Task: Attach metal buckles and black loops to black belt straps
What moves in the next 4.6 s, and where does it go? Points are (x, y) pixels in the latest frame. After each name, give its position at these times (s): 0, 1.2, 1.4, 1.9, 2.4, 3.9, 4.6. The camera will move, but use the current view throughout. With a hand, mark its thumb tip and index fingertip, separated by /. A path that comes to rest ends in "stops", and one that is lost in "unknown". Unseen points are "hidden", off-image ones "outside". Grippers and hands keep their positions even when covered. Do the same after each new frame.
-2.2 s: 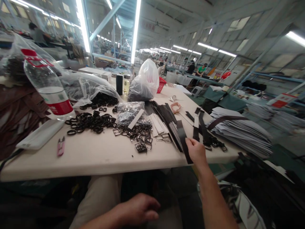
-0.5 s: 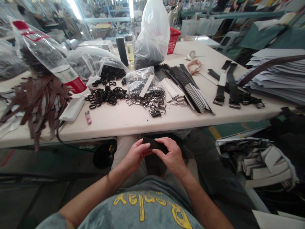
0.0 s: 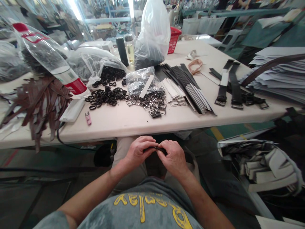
black belt strap: (161, 150) (181, 142) (181, 142) (181, 143) (178, 143) (165, 140) (163, 142)
black keeper loop: hidden hidden hidden hidden (114, 107) (150, 131) (161, 139)
left hand: (155, 149)/(158, 146) (152, 115)/(151, 116) (145, 113)/(145, 114) (119, 103)/(116, 97) (115, 109)/(117, 108) (149, 130)/(151, 126) (160, 139)/(163, 134)
right hand: (159, 149)/(160, 152) (180, 142)/(181, 143) (181, 142)/(181, 143) (179, 143)/(179, 143) (176, 144)/(177, 143) (166, 139)/(164, 140) (163, 143)/(162, 146)

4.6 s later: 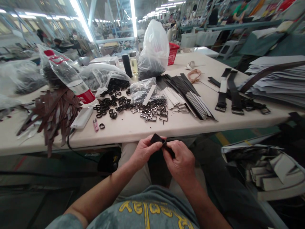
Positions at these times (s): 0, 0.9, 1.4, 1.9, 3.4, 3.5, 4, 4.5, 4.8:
black belt strap: (165, 146) (159, 157) (166, 158) (169, 160) (165, 162) (161, 161) (164, 152) (156, 163) (160, 161)
black keeper loop: (163, 143) hidden hidden (169, 154) (163, 157) (159, 157) (163, 150) hidden hidden
metal buckle: hidden hidden hidden (142, 124) (127, 127) (130, 125) (142, 127) (152, 127) (150, 124)
left hand: (162, 143)/(165, 139) (158, 146)/(167, 140) (151, 125)/(152, 124) (141, 127)/(141, 128) (127, 124)/(128, 124) (130, 123)/(129, 123) (139, 125)/(140, 127) (150, 125)/(152, 126) (147, 123)/(149, 123)
right hand: (165, 147)/(164, 150) (158, 149)/(155, 148) (163, 148)/(164, 157) (166, 147)/(166, 157) (159, 146)/(159, 155) (155, 146)/(155, 155) (161, 140)/(158, 143) (158, 155)/(153, 158) (158, 146)/(153, 151)

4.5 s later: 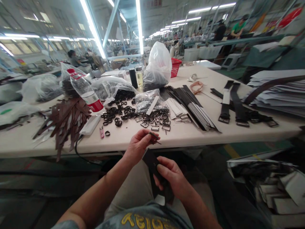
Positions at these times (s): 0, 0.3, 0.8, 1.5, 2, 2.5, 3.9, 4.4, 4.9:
black belt strap: (157, 173) (161, 170) (159, 172) (159, 158) (158, 157) (156, 159) (157, 164) (156, 169) (156, 163)
metal buckle: (154, 137) (152, 134) (152, 143) (161, 152) (162, 154) (156, 147) (163, 154) (157, 156) (154, 158)
left hand: (152, 135)/(154, 136) (149, 132)/(151, 132) (153, 145)/(149, 146) (158, 153)/(162, 150) (156, 156)/(158, 152) (154, 148)/(152, 147) (156, 153)/(162, 150) (154, 163)/(158, 149) (151, 158)/(151, 154)
right hand: (159, 164)/(154, 168) (159, 156)/(155, 160) (158, 156)/(154, 163) (161, 157)/(158, 159) (155, 159)/(157, 161) (155, 164)/(156, 168) (158, 158)/(159, 167) (157, 162)/(158, 168) (154, 167)/(161, 176)

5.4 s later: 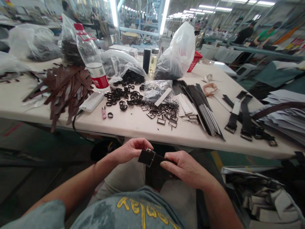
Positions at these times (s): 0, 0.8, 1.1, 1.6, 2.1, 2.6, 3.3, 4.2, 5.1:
black belt strap: (157, 160) (170, 131) (176, 131) (182, 126) (187, 126) (179, 128) (177, 129) (176, 128) (167, 135)
black keeper loop: hidden (168, 134) (174, 136) (180, 132) (187, 126) (179, 128) (177, 129) (175, 129) (167, 134)
metal buckle: (151, 158) (162, 147) (169, 151) (177, 142) (184, 141) (176, 143) (174, 144) (172, 144) (167, 149)
black keeper loop: (110, 115) (110, 115) (110, 115) (110, 115) (110, 115) (110, 115) (110, 114) (128, 116) (168, 144)
left hand: (150, 155)/(151, 151) (166, 151)/(164, 152) (172, 155)/(170, 157) (178, 152)/(175, 153) (142, 120)/(142, 122) (121, 108)/(122, 108) (111, 117)/(114, 114) (127, 116)/(129, 116) (165, 145)/(163, 143)
right hand: (161, 163)/(169, 174) (165, 155)/(163, 150) (166, 152)/(161, 144) (176, 143)/(167, 141) (182, 140)/(175, 141) (174, 144)/(169, 144) (171, 146)/(167, 146) (170, 145)/(164, 148) (164, 152)/(163, 159)

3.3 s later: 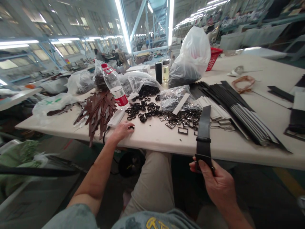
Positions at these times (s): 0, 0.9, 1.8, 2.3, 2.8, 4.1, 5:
black belt strap: (203, 140) (201, 138) (191, 148) (191, 150) (193, 148) (192, 150) (188, 150)
black keeper loop: (203, 139) (201, 140) (191, 147) (191, 147) (192, 145) (192, 148) (187, 148)
metal buckle: (203, 158) (200, 158) (194, 165) (195, 165) (197, 164) hidden hidden
black keeper loop: (131, 128) (147, 129) (194, 159) (193, 160) (198, 165) hidden hidden
left hand: (132, 130)/(135, 127) (147, 129)/(148, 128) (190, 160)/(188, 158) (190, 161)/(187, 159) (193, 167)/(192, 159) (193, 170)/(198, 167) (193, 170)/(195, 169)
right hand: (199, 161)/(194, 161) (197, 160)/(191, 163) (191, 169)/(191, 177) (190, 170)/(190, 178) (190, 168)/(188, 172) (189, 170)/(185, 172) (186, 169)/(183, 172)

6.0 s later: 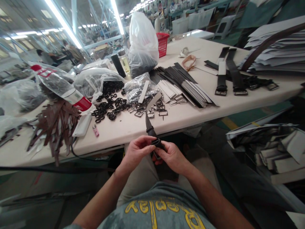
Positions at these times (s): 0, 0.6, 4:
black belt strap: (151, 130) (154, 126) (234, 67)
left hand: (155, 147)/(154, 140) (155, 148)/(158, 145) unknown
right hand: (151, 149)/(152, 151) (155, 144)/(154, 147) (207, 82)/(206, 84)

